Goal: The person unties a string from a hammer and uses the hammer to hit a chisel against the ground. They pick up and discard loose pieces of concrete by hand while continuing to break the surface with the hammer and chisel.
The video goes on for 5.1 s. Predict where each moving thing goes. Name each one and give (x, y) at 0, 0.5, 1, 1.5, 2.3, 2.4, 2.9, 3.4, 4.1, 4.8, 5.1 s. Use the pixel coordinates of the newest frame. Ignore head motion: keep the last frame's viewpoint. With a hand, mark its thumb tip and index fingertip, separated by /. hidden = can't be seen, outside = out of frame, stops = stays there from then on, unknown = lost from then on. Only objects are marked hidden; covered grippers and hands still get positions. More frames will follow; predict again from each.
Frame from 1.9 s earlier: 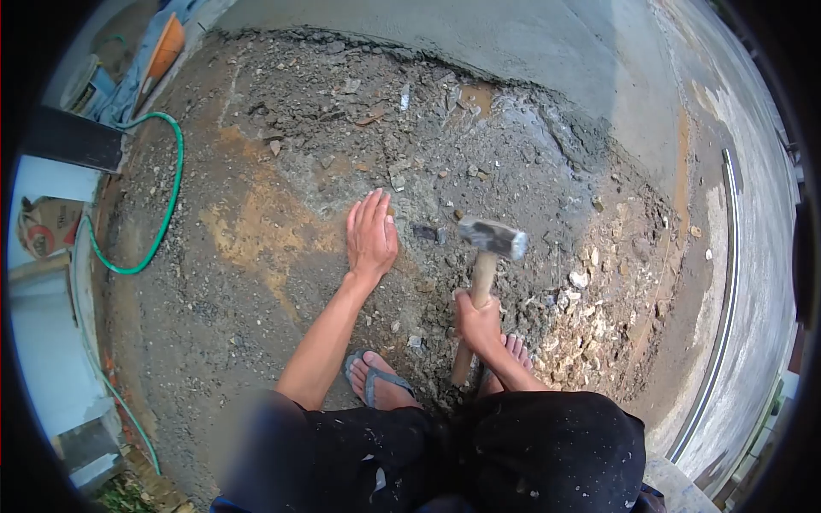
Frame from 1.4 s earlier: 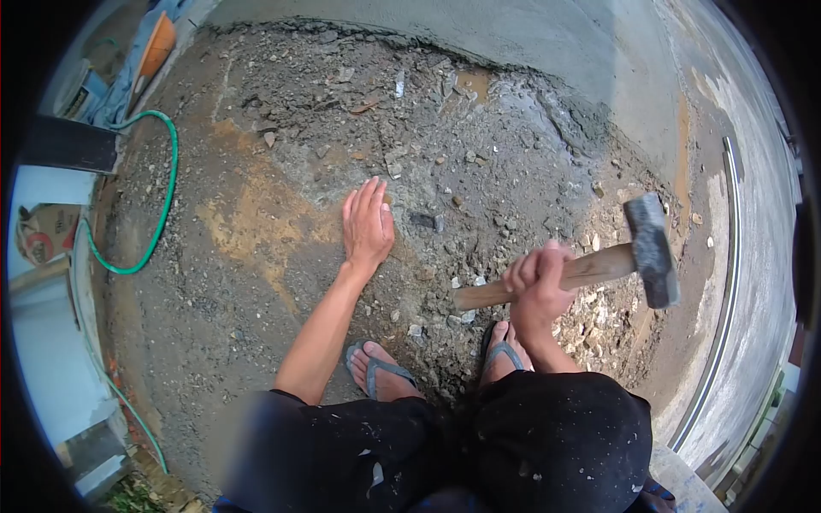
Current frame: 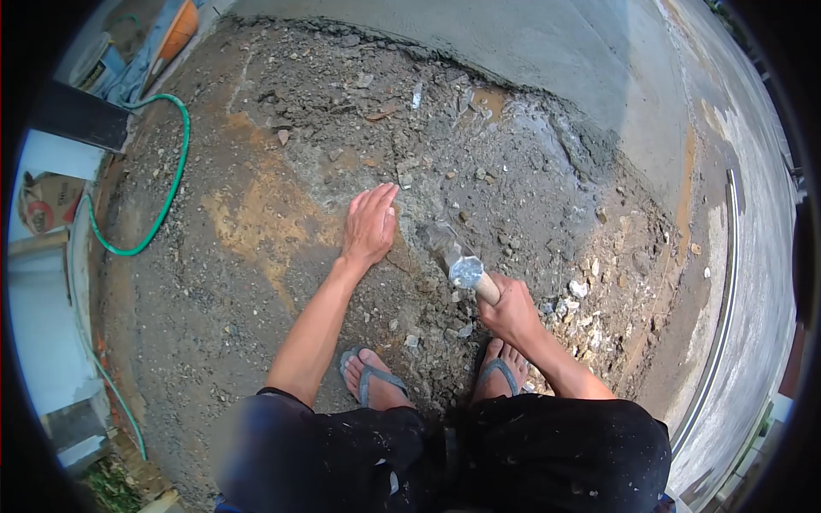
sledgehammer with wooden handle: (477, 278) (482, 261) (488, 244) (487, 249) (492, 268) (493, 272) (498, 274) stops
flat orange-brown concrete piece: hidden hidden hidden hidden (389, 255) (389, 255) (389, 255) (389, 255) (386, 215) (466, 116) (469, 119)
left hand: (390, 210)/(395, 186) (389, 209)/(391, 183) (389, 207)/(391, 179) (389, 206)/(392, 180) (401, 234)/(390, 180) (372, 231)/(361, 183) (383, 238)/(380, 207) (329, 256)/(339, 238) (382, 212)/(371, 204) (470, 80)/(454, 84) (441, 173)/(442, 147)
right hand: (476, 296)/(484, 292) (486, 286)/(492, 289) (490, 265)/(499, 272) (487, 292)/(499, 299) (485, 296)/(494, 310) (485, 301)/(494, 314) (484, 298)/(494, 310) (485, 298)/(496, 311) (487, 300)/(496, 307) (486, 302)/(496, 313) (491, 299)/(493, 302)

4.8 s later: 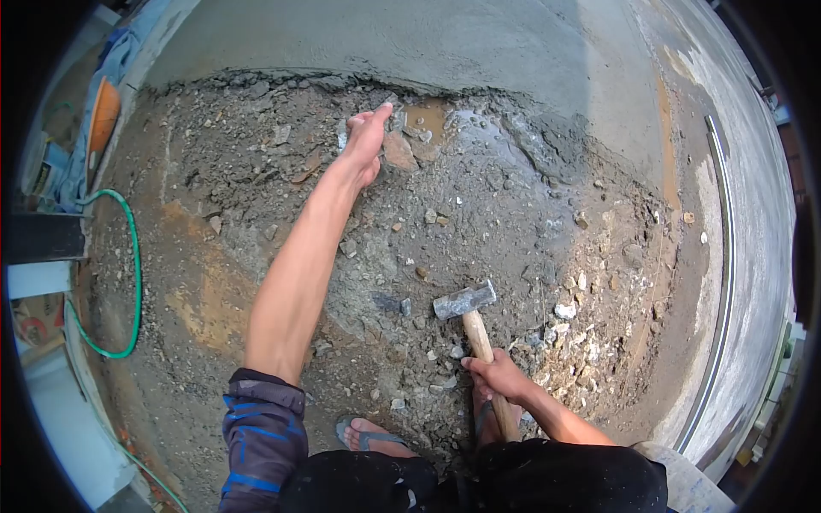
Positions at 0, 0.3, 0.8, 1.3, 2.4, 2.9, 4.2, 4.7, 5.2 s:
sledgehammer with wooden handle: (476, 330) (475, 330) (474, 332) (474, 333) (476, 333) (474, 331) (498, 280) (688, 251) (695, 218)
short steel chisel: (391, 304) (391, 304) (343, 330) (292, 281) (357, 283) (336, 292) (444, 243) (423, 238) (425, 240)
left hand: (391, 109)/(376, 116) (376, 247)/(370, 216) (355, 309)/(342, 328) (304, 276)/(288, 270) (370, 291)/(363, 280) (353, 291)/(351, 285) (421, 262)/(434, 241) (405, 261)/(413, 235) (403, 257)/(412, 233)
right hand: (463, 358)/(476, 367) (466, 357)/(470, 357) (463, 357)/(471, 358) (462, 358)/(470, 359) (463, 360)/(469, 360) (459, 357)/(465, 361) (483, 299)/(490, 309) (662, 259)/(646, 269) (661, 217)/(647, 231)

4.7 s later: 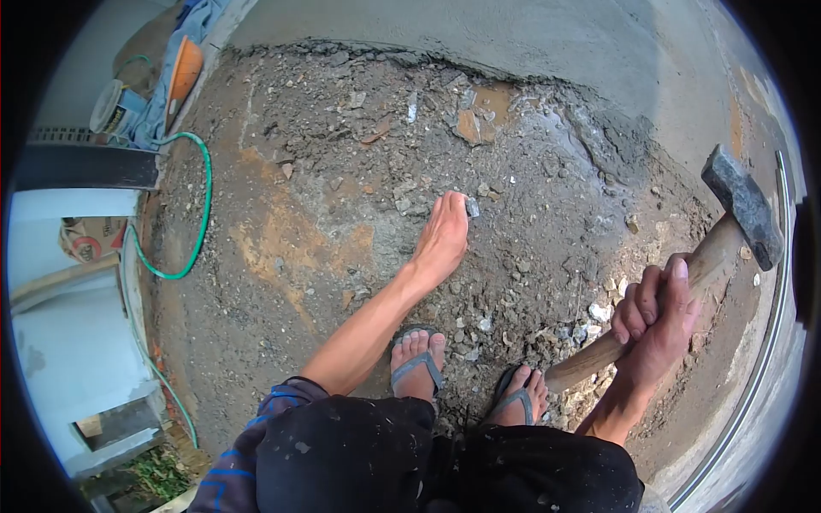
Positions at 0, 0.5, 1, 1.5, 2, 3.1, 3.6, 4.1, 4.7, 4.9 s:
sledgehammer with wooden handle: (712, 254) (715, 210) (692, 220) (569, 261) (549, 275) (512, 301) (513, 300) stops
short steel chisel: (471, 208) (473, 209) (471, 212) (469, 219) (428, 239) (448, 133) (395, 212) (461, 295) (448, 278) (439, 228)
left hand: (450, 225)/(461, 202) (449, 221)/(460, 200) (449, 222)/(459, 202) (451, 223)/(457, 208) (432, 239)/(430, 222) (483, 97)/(464, 102) (413, 208)/(414, 216) (443, 298)/(453, 281) (431, 281)/(444, 263) (424, 232)/(434, 216)
right hand: (682, 255)/(666, 265) (676, 201)/(662, 216) (643, 225)/(638, 243) (526, 278)/(530, 288) (520, 289)/(526, 298) (493, 318)/(499, 323) (492, 319)/(499, 325) (496, 319)/(505, 324) stops

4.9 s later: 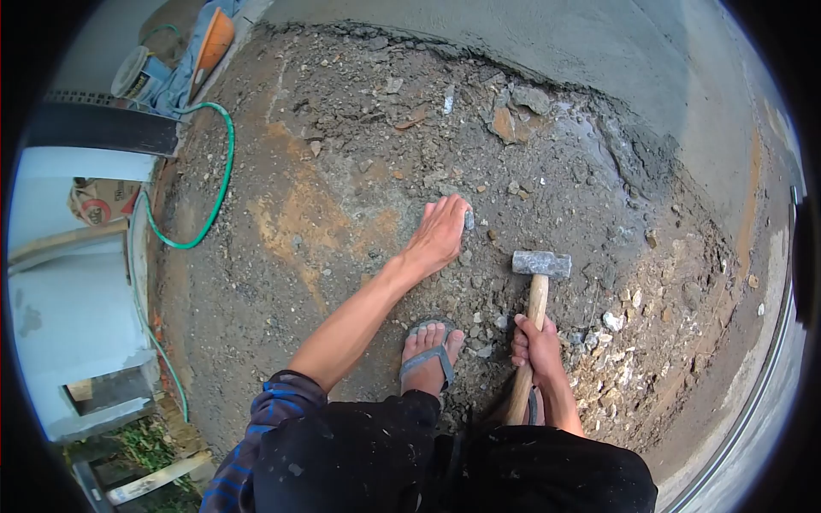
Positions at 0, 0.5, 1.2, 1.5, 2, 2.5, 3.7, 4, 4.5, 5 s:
sledgehammer with wooden handle: (539, 296) (614, 242) (688, 207) (520, 249) (502, 250) (492, 254) (535, 238) (633, 251) (655, 257) (665, 250)
short steel chisel: (468, 219) (467, 204) (462, 210) (458, 211) (457, 212) (454, 217) (447, 219) (448, 220) (447, 222) (433, 224)
left hand: (454, 222)/(465, 207) (458, 214)/(461, 198) (450, 217)/(457, 202) (450, 219)/(456, 203) (448, 220)/(456, 203) (449, 220)/(459, 202) (440, 224)/(444, 204) (440, 225)/(443, 206) (437, 226)/(441, 206) (402, 217)/(392, 189)
right hand: (517, 314)/(526, 320) (580, 259)/(582, 267) (638, 204)/(629, 217) (503, 277)/(508, 280) (481, 268)/(488, 272) (469, 275)/(475, 278) (509, 262)/(514, 269) (595, 232)/(580, 258) (620, 235)/(603, 264) (639, 231)/(625, 255)

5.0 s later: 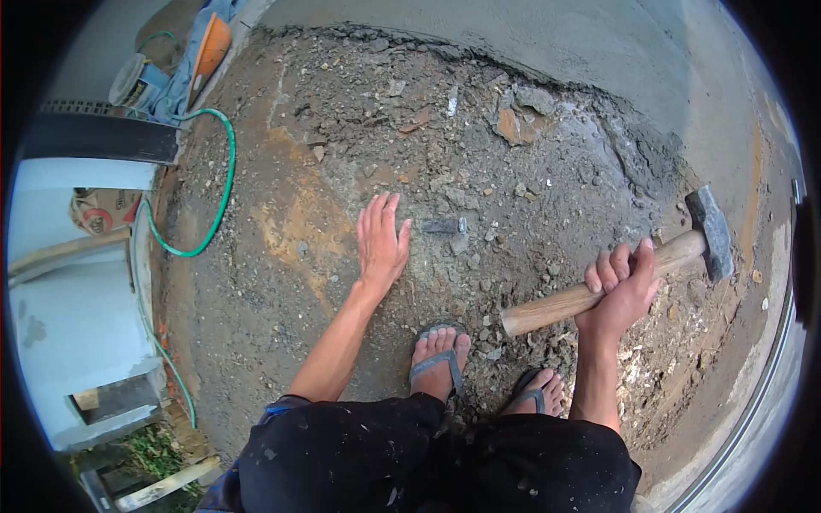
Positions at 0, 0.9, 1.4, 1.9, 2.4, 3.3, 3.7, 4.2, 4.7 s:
sledgehammer with wooden handle: (673, 254) (559, 235) (507, 258) (480, 258) (478, 259) (508, 268) (563, 266) (510, 264) (468, 269)
left hand: (410, 222)/(399, 195) (395, 214)/(384, 195) (407, 227)/(392, 198) (392, 218)/(387, 192) (388, 218)/(384, 192) (386, 219)/(379, 192) (386, 219)/(378, 193) (387, 219)/(378, 192) (393, 223)/(382, 196)
right hand: (648, 235)/(634, 259) (527, 259)/(536, 267) (484, 278)/(494, 280) (460, 265)/(467, 274) (454, 277)/(460, 280) (479, 274)/(479, 287) (537, 255)/(525, 273) (481, 268)/(480, 285) (444, 284)/(451, 293)

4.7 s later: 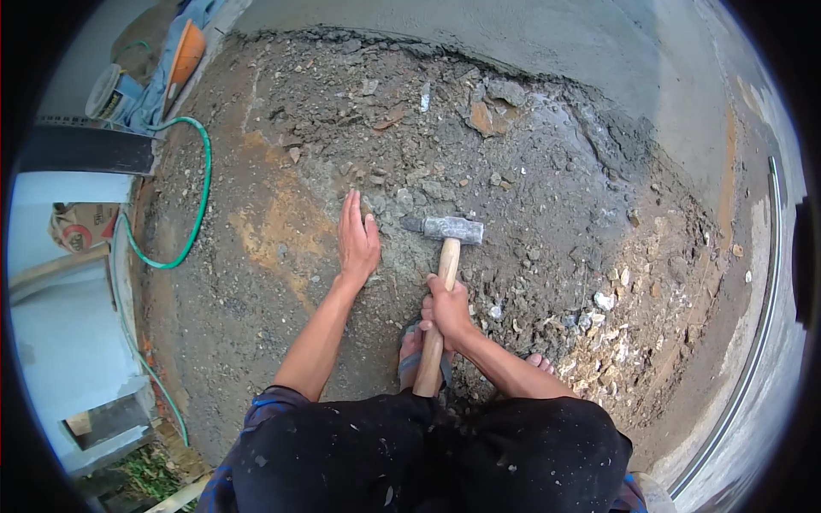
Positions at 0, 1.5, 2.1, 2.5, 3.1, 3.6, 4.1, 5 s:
sledgehammer with wooden handle: (449, 259) (464, 259) stops
rough gray concrete chunk: hidden (371, 192) (371, 195) (353, 187) (347, 184) (535, 118) (544, 108) (539, 111)
left hand: (372, 219)/(359, 193) (381, 207)/(361, 167) (379, 206)/(379, 170) (354, 196)/(343, 167) (340, 180)/(334, 177) (525, 110)/(527, 117) (531, 119)/(535, 102) (521, 119)/(532, 99)
right hand: (426, 275)/(434, 284) (450, 280)/(461, 285) (450, 280)/(460, 286) (451, 279)/(459, 285) (453, 282)/(459, 287) (456, 281)/(455, 287) (459, 282)/(462, 289) (459, 283)/(462, 290)

